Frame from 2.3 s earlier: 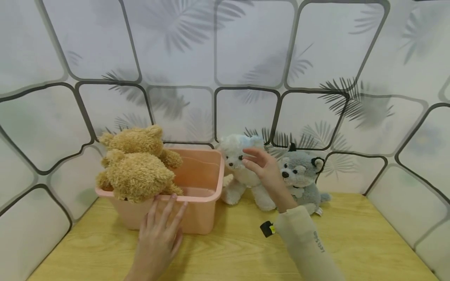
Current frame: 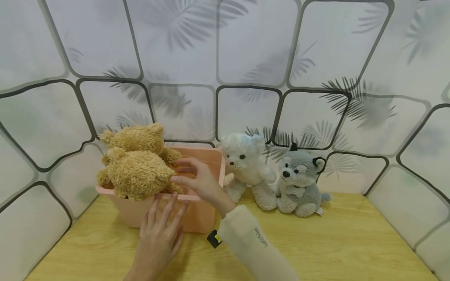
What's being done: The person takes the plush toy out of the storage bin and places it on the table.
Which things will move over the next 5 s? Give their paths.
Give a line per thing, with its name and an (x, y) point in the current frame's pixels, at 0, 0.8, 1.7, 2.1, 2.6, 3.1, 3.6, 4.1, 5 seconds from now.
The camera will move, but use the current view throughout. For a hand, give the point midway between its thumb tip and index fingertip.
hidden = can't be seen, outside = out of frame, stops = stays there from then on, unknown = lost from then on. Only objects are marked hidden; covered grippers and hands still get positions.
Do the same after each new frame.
brown teddy bear: (139, 176) (138, 175) (136, 176) (149, 174) (171, 171) (189, 167) (193, 166) (201, 166) (209, 164)
right hand: (174, 170) (155, 171) (149, 169) (165, 166) (184, 155) (210, 152) (221, 154) (229, 155) (256, 170)

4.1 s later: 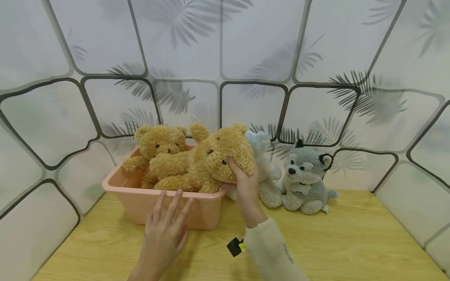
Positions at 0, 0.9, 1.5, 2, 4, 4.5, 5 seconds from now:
brown teddy bear: (205, 164) (214, 162) (229, 161) (243, 162) hidden (287, 186) (286, 187)
right hand: (234, 153) (261, 168) (280, 167) (287, 166) unknown

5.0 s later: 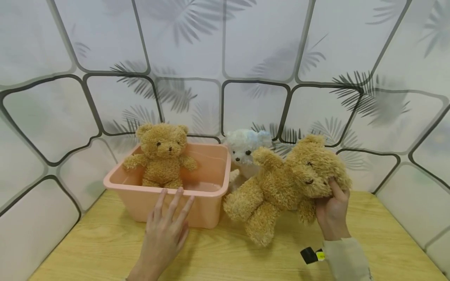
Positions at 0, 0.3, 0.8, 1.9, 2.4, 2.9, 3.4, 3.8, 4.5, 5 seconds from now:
brown teddy bear: (287, 187) (284, 187) (275, 190) (265, 191) (261, 189) (259, 188) (260, 188) stops
right hand: (330, 167) (325, 167) (310, 172) (287, 169) (277, 164) (277, 160) (279, 159) (286, 150) (260, 145) (243, 141)

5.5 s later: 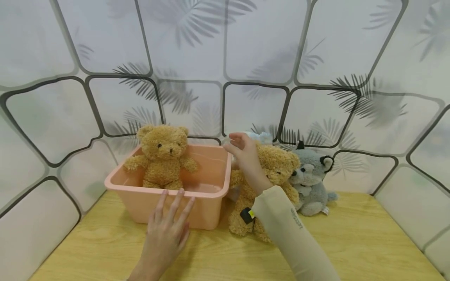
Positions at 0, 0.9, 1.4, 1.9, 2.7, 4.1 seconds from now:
brown teddy bear: (162, 159) (162, 159) (162, 159) (162, 159) (162, 159) (159, 168)
right hand: (226, 140) (204, 136) (197, 130) (192, 134) (180, 135) (173, 148)

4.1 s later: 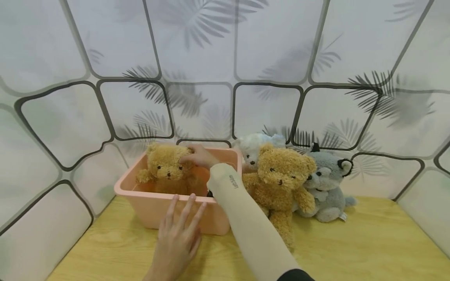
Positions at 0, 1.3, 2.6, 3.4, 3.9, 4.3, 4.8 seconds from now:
brown teddy bear: (169, 173) (168, 154) (207, 157) (229, 158) (242, 161) (254, 164) (265, 170)
right hand: (182, 152) (181, 129) (247, 142) (272, 151) (289, 157) (300, 155) (312, 163)

